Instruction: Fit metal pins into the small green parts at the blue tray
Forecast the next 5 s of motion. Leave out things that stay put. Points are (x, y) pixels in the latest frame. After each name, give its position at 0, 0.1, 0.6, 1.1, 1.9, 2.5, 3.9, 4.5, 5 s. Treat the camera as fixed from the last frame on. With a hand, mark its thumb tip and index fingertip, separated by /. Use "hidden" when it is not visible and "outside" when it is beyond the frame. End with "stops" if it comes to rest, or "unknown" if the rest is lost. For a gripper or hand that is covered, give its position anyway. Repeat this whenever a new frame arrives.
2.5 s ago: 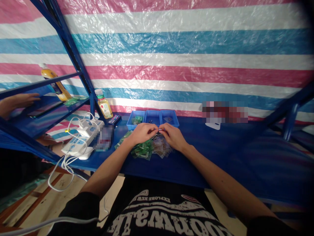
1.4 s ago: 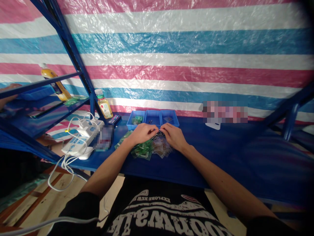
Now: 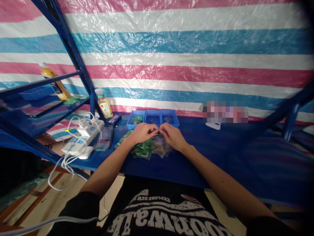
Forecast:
thin metal pin: (159, 129) (159, 129) (159, 129) (160, 127) (159, 129) (159, 128) (152, 119) hidden hidden
left hand: (156, 131)/(158, 132) (156, 131)/(158, 132) (157, 131)/(158, 132) (157, 129)/(157, 130) (158, 130)/(159, 131) (158, 130)/(159, 130) (151, 122)/(151, 120) (155, 126)/(157, 126) (158, 130)/(159, 129)
right hand: (161, 131)/(160, 132) (161, 131)/(160, 132) (162, 129)/(161, 131) (165, 127)/(162, 129) (162, 130)/(160, 131) (162, 128)/(160, 130) (164, 127)/(163, 126) (168, 137)/(168, 137) (166, 132)/(166, 133)

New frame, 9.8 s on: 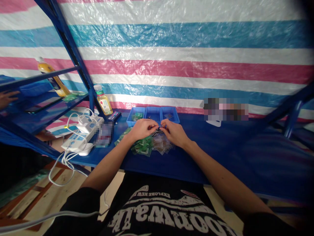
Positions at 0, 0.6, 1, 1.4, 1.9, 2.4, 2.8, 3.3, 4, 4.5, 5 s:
right hand: (161, 128)/(161, 127) (162, 127)/(161, 127) (162, 127)/(162, 129) (162, 127)/(162, 128) (163, 127)/(161, 126) (163, 127)/(161, 127) (163, 126)/(162, 127) (164, 126)/(162, 127) (164, 125)/(163, 127) stops

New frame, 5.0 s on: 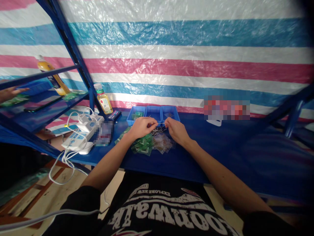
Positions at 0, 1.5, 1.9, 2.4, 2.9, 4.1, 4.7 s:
right hand: (167, 123)/(166, 127) (164, 125)/(163, 127) stops

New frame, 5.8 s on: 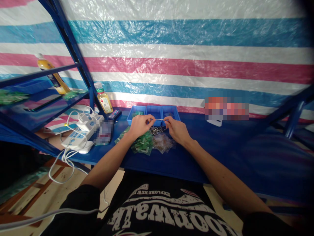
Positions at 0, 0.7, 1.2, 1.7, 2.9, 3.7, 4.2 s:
left hand: (154, 120)/(154, 121) (152, 116)/(153, 117) (156, 121)/(157, 122) (159, 129)/(159, 128) (158, 126)/(159, 128) (157, 127)/(157, 131) (157, 127)/(157, 130)
right hand: (166, 123)/(164, 123) (166, 131)/(166, 131) (166, 126)/(165, 127) (161, 128)/(160, 130) (162, 127)/(160, 127) stops

